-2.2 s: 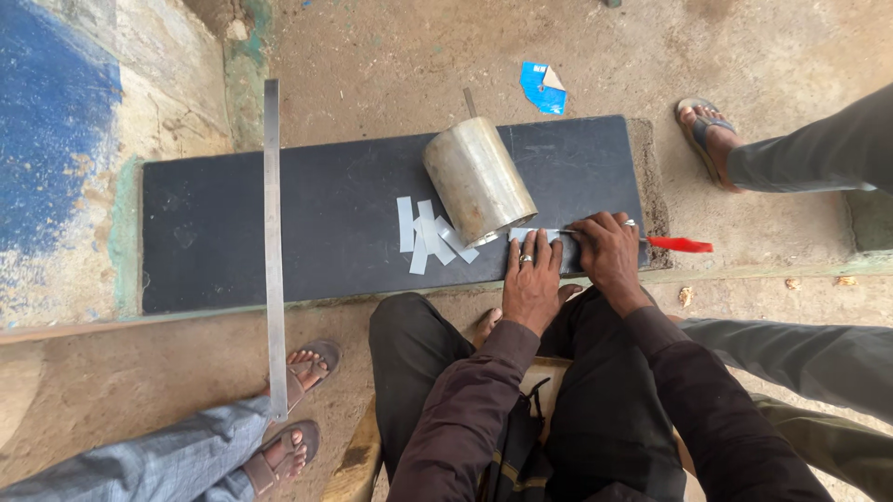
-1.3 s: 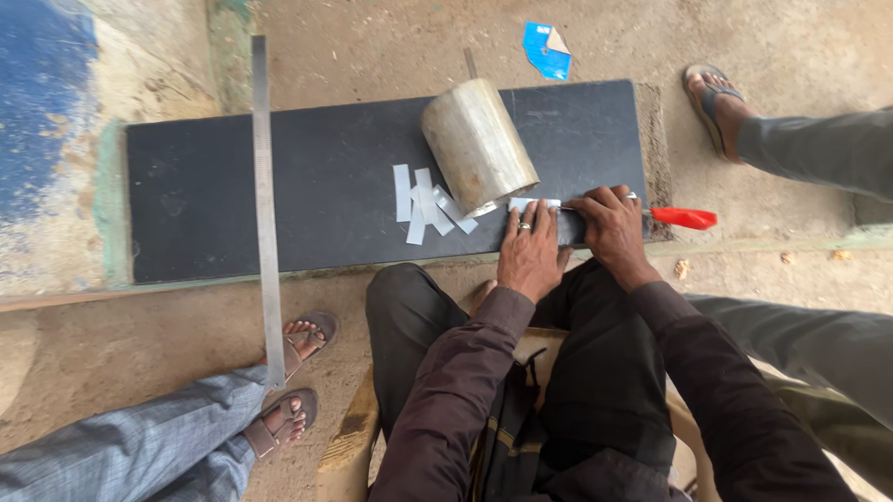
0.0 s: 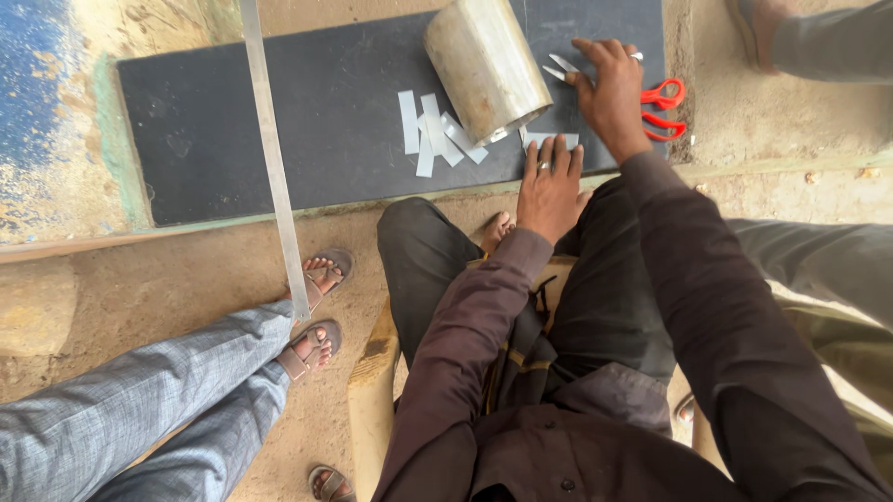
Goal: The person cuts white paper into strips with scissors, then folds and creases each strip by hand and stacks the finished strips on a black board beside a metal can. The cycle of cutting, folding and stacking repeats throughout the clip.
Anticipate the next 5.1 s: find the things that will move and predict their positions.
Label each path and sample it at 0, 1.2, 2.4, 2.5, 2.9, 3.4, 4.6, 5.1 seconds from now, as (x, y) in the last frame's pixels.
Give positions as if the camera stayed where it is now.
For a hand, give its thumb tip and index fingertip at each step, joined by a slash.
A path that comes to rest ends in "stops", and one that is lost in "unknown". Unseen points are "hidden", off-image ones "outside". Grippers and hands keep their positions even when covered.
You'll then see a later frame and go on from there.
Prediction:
red-handled scissors: (625, 99) (617, 101) (623, 97) (621, 102) (648, 99) (674, 151) (673, 130) (673, 129)
short white paper strip: (551, 141) (552, 186) hidden hidden (544, 141) (554, 137) (553, 143) (553, 133)
left hand: (589, 191)/(578, 142) (544, 181)/(541, 175) (575, 146)/(572, 132) (576, 144)/(573, 131) (580, 158)/(575, 140) (601, 192)/(573, 142) (603, 191)/(576, 140) (605, 180)/(578, 128)
right hand: (568, 70)/(571, 37) (554, 212)/(557, 204) (579, 95)/(589, 68) (577, 97)/(584, 69) (608, 85)/(609, 71) (611, 140)/(607, 131) (602, 133)/(591, 129) (602, 108)/(604, 100)

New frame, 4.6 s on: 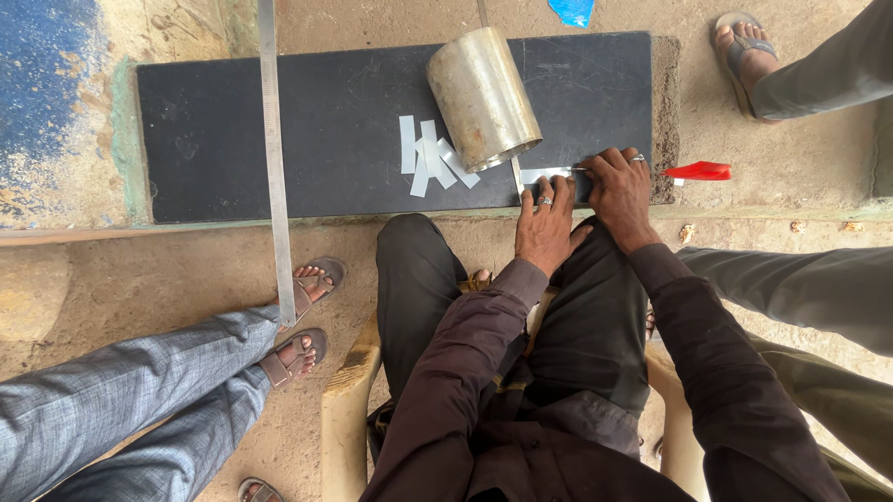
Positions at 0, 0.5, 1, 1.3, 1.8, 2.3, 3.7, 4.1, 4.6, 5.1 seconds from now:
red-handled scissors: (659, 172) (658, 171) (656, 172) (655, 171) (655, 175) (651, 178) (601, 151) stops
short white paper strip: (546, 174) (546, 165) (546, 159) (545, 155) (546, 157) (546, 157) (524, 212) (525, 202) (527, 216) (514, 202)
left hand: (591, 224)/(568, 173) (593, 214)/(570, 163) (587, 213)/(569, 161) (584, 211)/(568, 157) (575, 207)/(564, 155) (575, 207)/(564, 154) (511, 208)/(516, 200) (517, 209)/(521, 193) (513, 215)/(516, 200) (505, 202)/(508, 187)
right hand: (592, 169)/(582, 164) (594, 145)/(595, 138) (590, 157)/(580, 151) (587, 150)/(582, 146) (586, 163)/(580, 155) (585, 170)/(578, 162) (529, 201)/(528, 198) (528, 223)/(530, 202) (517, 226)/(528, 199) (511, 210)/(521, 196)

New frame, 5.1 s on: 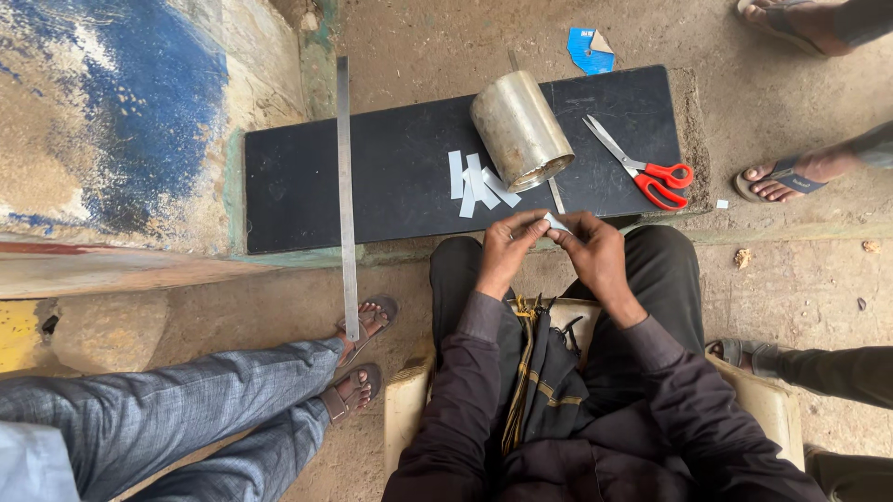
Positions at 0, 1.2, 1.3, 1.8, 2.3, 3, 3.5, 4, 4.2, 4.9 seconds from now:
short white paper strip: (555, 224) (554, 186) (577, 186) (532, 207) (538, 236) (545, 241) (535, 218) hidden hidden hidden
left hand: (547, 223)/(548, 212) (527, 91)/(507, 68) (529, 95)/(499, 49) (481, 122)/(453, 101) (530, 239)/(538, 225) (531, 240)/(541, 228) (521, 223)/(526, 208) (519, 172)/(512, 148) (525, 185)/(512, 155) (527, 184)/(515, 157)
right hand: (553, 232)/(562, 220) (555, 190)/(553, 180) (577, 196)/(574, 185) (531, 219)/(533, 206) (534, 253)/(544, 234) (537, 247)/(550, 224) (540, 225)/(545, 215) (538, 185)/(540, 181) stops

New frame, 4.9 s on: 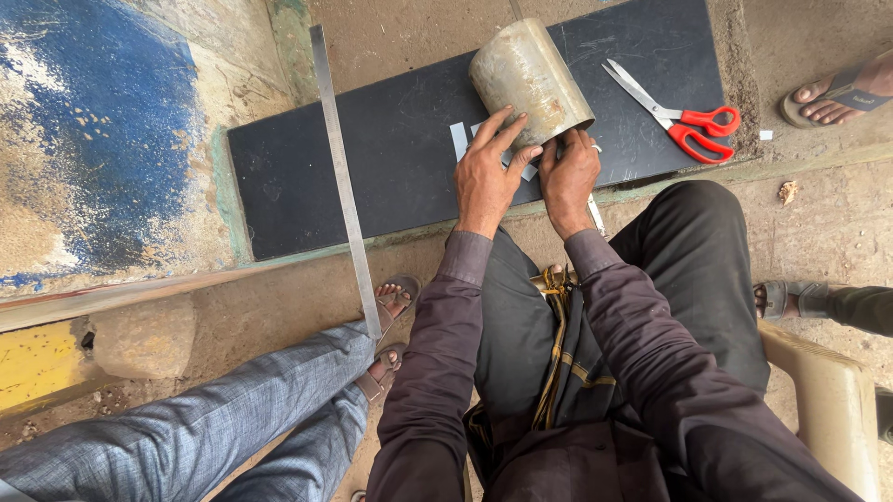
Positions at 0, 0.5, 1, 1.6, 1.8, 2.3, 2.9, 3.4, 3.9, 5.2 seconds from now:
thin narrow metal blade: (594, 212) (594, 212) (594, 212) (594, 212) (594, 212) (594, 212) (594, 212) (594, 212) (594, 212) (561, 168)
left hand: (543, 150)/(526, 118) (544, 150)/(526, 117) (544, 149)/(526, 117) (546, 147)/(527, 116) (545, 147)/(528, 116) (547, 144)/(527, 112) (546, 147)/(527, 116) (546, 148)/(529, 116) (545, 150)/(528, 118) (513, 22)/(497, 30)
right hand: (552, 139)/(560, 142) (553, 145)/(567, 133) (551, 151)/(563, 140) (556, 145)/(562, 138) (552, 141)/(560, 133) (553, 138)/(561, 131) (555, 141)/(559, 134) (560, 142)/(601, 121) (553, 137)/(597, 116) (555, 191)/(561, 161)

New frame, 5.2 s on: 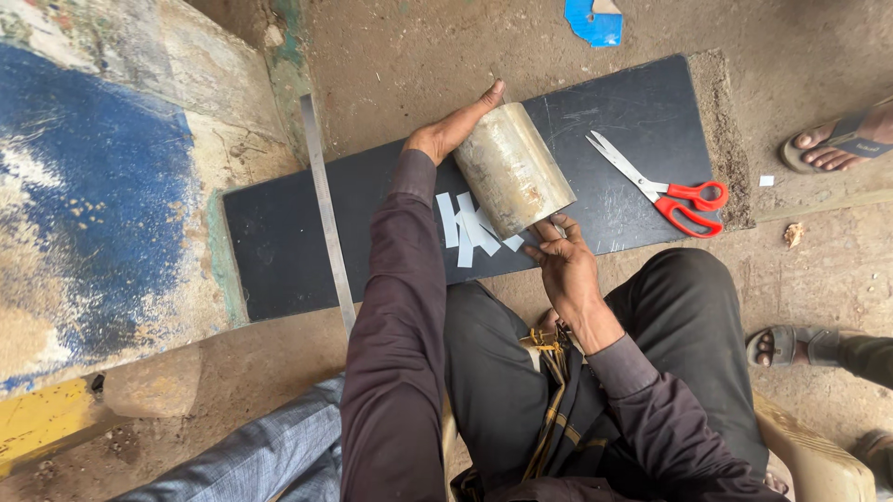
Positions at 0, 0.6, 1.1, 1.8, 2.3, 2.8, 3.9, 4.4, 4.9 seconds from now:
long white paper strip: (448, 220) (448, 220) (448, 220) (466, 256) (548, 333) (561, 342) (549, 333) stops
left hand: (498, 90)/(487, 86) (494, 99)/(479, 90) (445, 142)/(433, 141) (462, 211)/(455, 194) (532, 285)/(531, 270) (541, 298)/(542, 281) (539, 295)/(536, 279) (538, 293)/(538, 279) (531, 286)/(529, 278)
right hand: (547, 249)/(553, 217) (548, 256)/(555, 223) (592, 259)/(597, 234) (635, 311)/(605, 281) (553, 282)/(553, 264) (556, 287)/(556, 273) (554, 280)/(552, 263) (552, 286)/(553, 272) (639, 206)/(643, 176)

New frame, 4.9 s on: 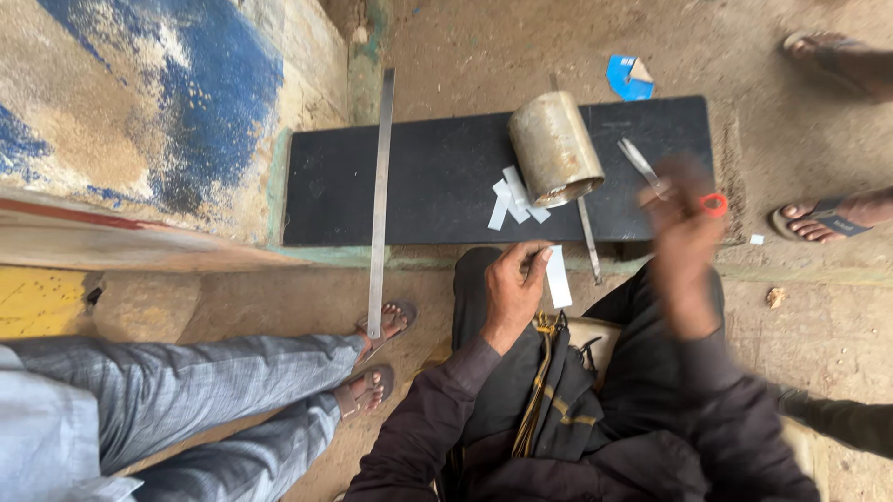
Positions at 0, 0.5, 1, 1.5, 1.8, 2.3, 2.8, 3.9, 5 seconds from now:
long white paper strip: (558, 278) (552, 273) (559, 276) (562, 277) (558, 281) (560, 285) (563, 291) (581, 270) (566, 265)
left hand: (549, 250)/(547, 246) (543, 247)/(540, 240) (556, 247)/(551, 242) (554, 249)/(552, 244) (552, 254)/(549, 247) (553, 256)/(551, 253) (555, 259)/(559, 258) (567, 268)/(568, 265) (562, 239)/(561, 227)
right hand: (656, 186)/(663, 163) (600, 231)/(595, 209) (567, 249)/(564, 243) (570, 251)/(571, 244) (565, 256)/(566, 245) (564, 259)/(564, 250) (569, 262)/(570, 256) (586, 255)/(588, 243) (575, 240)/(575, 230)

